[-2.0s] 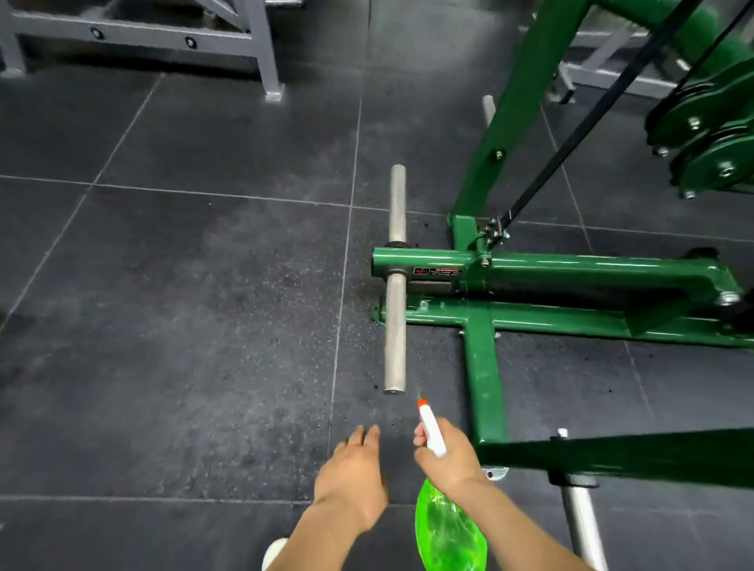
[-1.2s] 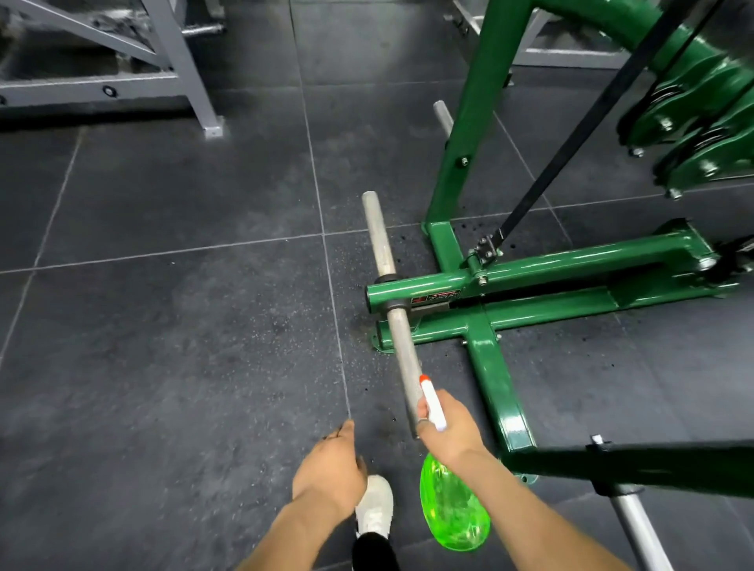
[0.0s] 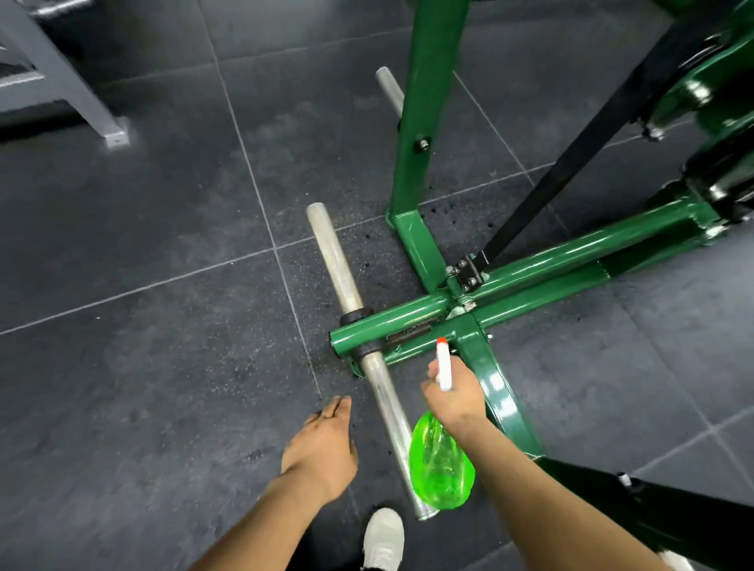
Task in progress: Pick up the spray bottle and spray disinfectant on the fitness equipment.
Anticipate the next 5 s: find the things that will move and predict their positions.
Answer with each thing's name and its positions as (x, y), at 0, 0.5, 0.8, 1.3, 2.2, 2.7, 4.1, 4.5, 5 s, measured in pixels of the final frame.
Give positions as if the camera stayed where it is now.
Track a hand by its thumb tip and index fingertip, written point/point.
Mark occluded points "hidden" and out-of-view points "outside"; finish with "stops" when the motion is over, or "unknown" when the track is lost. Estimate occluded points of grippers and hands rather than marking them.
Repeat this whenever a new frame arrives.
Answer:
green spray bottle: (442, 445) (435, 461) (435, 461) (475, 505) (463, 477) (487, 475) (323, 380) (290, 326) (305, 322)
left hand: (351, 429)/(347, 382) (362, 404)/(369, 359) (360, 385)/(368, 341) (369, 377)/(382, 338) (369, 375)/(383, 338) (372, 376)/(388, 343) (307, 298)/(332, 282) (287, 277)/(312, 261) (303, 249)/(324, 231)
right hand: (426, 383)/(427, 375) (418, 399)/(424, 387) (447, 398)/(450, 401) (505, 453)/(504, 459) (480, 419)/(482, 420) (506, 428)/(511, 428) (345, 335)/(346, 332) (303, 278)/(307, 277) (315, 277)/(328, 271)

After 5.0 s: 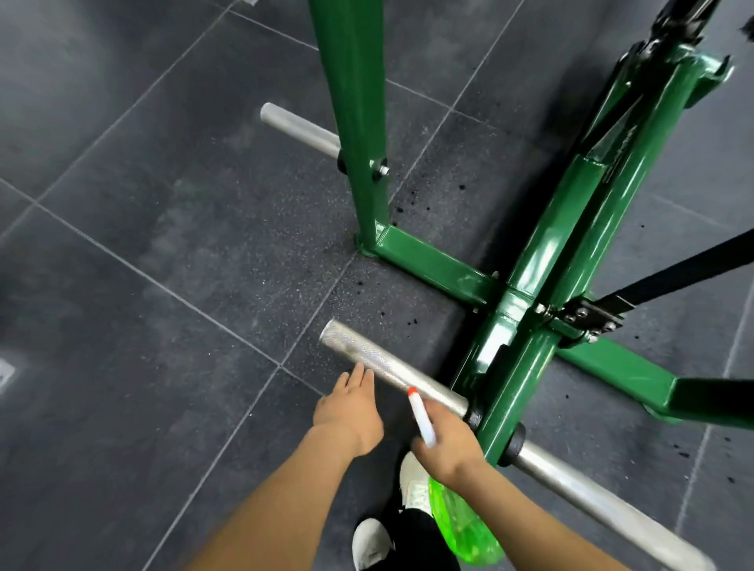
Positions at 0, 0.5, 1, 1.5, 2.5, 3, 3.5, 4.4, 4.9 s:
green spray bottle: (457, 506) (494, 534) (426, 441) (437, 400) (397, 334) (412, 337) (340, 257) (200, 177) (203, 166)
left hand: (371, 410)/(366, 362) (376, 412)/(389, 369) (338, 362)/(366, 331) (339, 304)/(363, 272) (352, 261)/(369, 225) (331, 252)/(351, 216) (274, 210)/(300, 177) (160, 116)/(189, 83) (125, 8)/outside
right hand: (415, 436)/(412, 408) (467, 477)/(467, 466) (454, 393)/(455, 394) (470, 352)/(469, 349) (383, 274)/(386, 272) (403, 272)/(412, 270) (341, 190)/(343, 191) (203, 117)/(204, 109) (221, 72)/(233, 89)

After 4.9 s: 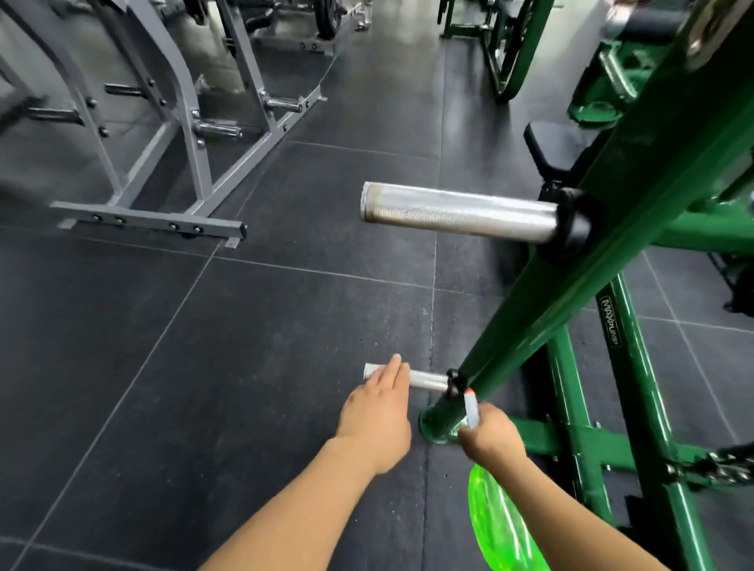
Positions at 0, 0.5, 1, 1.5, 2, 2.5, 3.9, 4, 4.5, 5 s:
green spray bottle: (500, 506) (551, 474) (673, 412) (651, 396) (593, 388) outside (682, 393) (643, 390) (507, 343) (319, 317)
left hand: (402, 404)/(405, 351) (506, 279)/(525, 209) (477, 280)/(498, 185) (447, 281)/(454, 190) (419, 290)/(413, 200) (526, 267)/(532, 189) (519, 197)/(527, 199) (516, 203)/(528, 206) (463, 183)/(464, 194) (352, 195)/(379, 194)
right hand: (458, 413)/(465, 420) (511, 387)/(515, 380) (637, 289)/(624, 286) (556, 283)/(559, 276) (509, 269)/(513, 260) (733, 304)/(736, 305) (656, 294)/(667, 285) (643, 307)/(652, 290) (535, 230)/(535, 225) (392, 192)/(405, 192)

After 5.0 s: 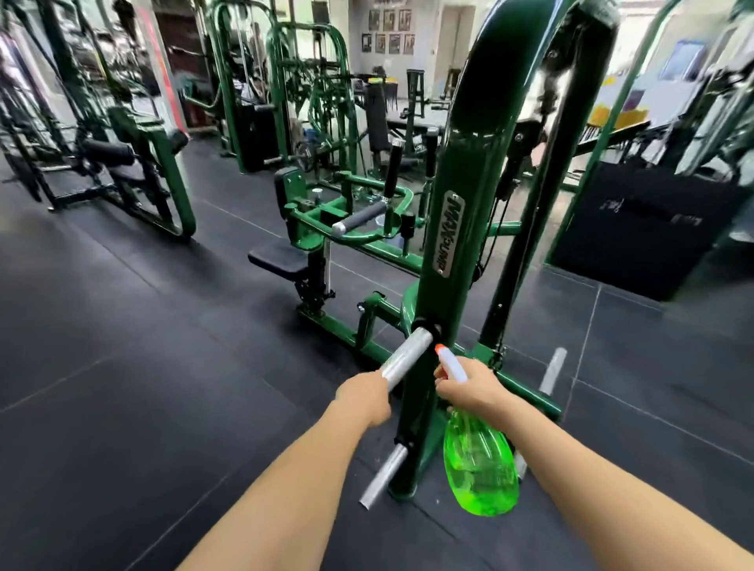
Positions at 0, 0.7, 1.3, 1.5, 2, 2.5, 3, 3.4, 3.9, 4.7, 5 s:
green spray bottle: (476, 447) (322, 359) (361, 343) (370, 320) (382, 296) (354, 234) (333, 231) (357, 220) (379, 195) (362, 257) (323, 281)
left hand: (379, 402)/(377, 390) (273, 322)/(290, 310) (324, 254)/(332, 253) (340, 236)/(346, 230) (354, 231)/(348, 232) (358, 222)/(351, 232) (359, 224)/(353, 236) (361, 229)/(358, 235) (362, 234)/(360, 216) (346, 217)/(350, 222) (309, 233)/(317, 231)
right hand: (440, 386)/(436, 381) (337, 313)/(348, 315) (379, 305)/(383, 311) (382, 289)/(382, 291) (396, 270)/(397, 268) (354, 214)/(357, 209) (331, 220)/(333, 218) (357, 199)/(355, 200) (381, 168)/(378, 171) (370, 234)/(371, 232) (335, 265)/(334, 258)

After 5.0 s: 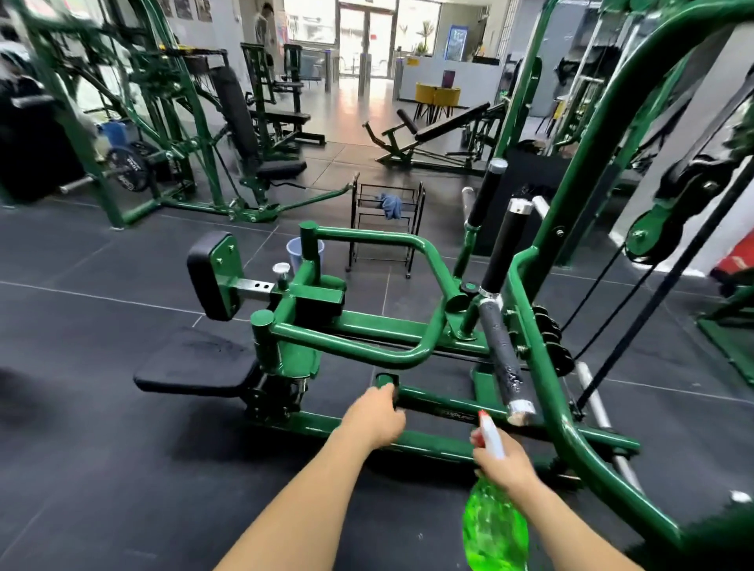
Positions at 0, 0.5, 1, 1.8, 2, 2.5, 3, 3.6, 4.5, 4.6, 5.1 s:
green spray bottle: (495, 513) (431, 433) (411, 427) (326, 393) (316, 394) (313, 417) (358, 470) (379, 482) (415, 499) (411, 504) (404, 517)
left hand: (400, 409)/(388, 386) (362, 398)/(367, 359) (337, 382)/(353, 343) (268, 368)/(284, 329) (261, 365)/(280, 329) (267, 384)/(290, 349) (302, 422)/(317, 388) (329, 453)/(336, 421) (340, 444)/(345, 416) (335, 447)/(340, 420) (303, 457)/(307, 429)
right hand: (481, 459)/(474, 446) (424, 383)/(422, 376) (384, 391)/(378, 386) (298, 355)/(295, 355) (294, 356)/(291, 350) (299, 375)/(306, 371) (348, 428)/(349, 417) (372, 439)/(375, 440) (412, 454)/(419, 449) (401, 461)/(406, 456) (403, 472)/(410, 474)

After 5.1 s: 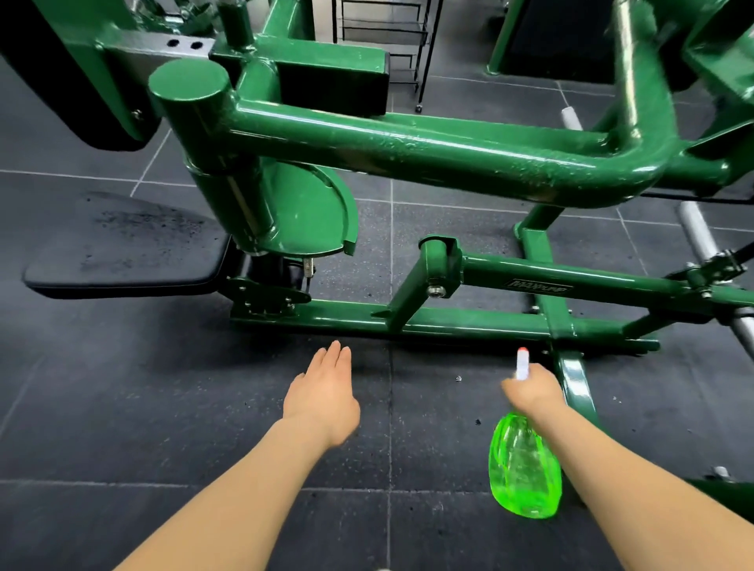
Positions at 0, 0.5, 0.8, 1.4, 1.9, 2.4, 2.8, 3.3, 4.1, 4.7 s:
green spray bottle: (524, 450) (489, 443) (416, 440) (312, 402) (230, 374) (124, 364) (173, 372) (179, 374) outside (35, 217)
left hand: (348, 387)/(344, 339) (338, 384)/(332, 337) (311, 381)/(300, 334) (231, 353)/(225, 307) (148, 331)/(138, 285) (47, 345)/(31, 298) (36, 343)/(28, 297) (14, 310)/(9, 257) outside outside
right hand: (512, 385)/(518, 383) (450, 382)/(449, 375) (369, 377)/(370, 366) (274, 347)/(277, 337) (186, 323)/(192, 304) (60, 318)/(63, 300) (139, 314)/(135, 310) (152, 285)/(164, 269) outside (32, 146)/(33, 144)

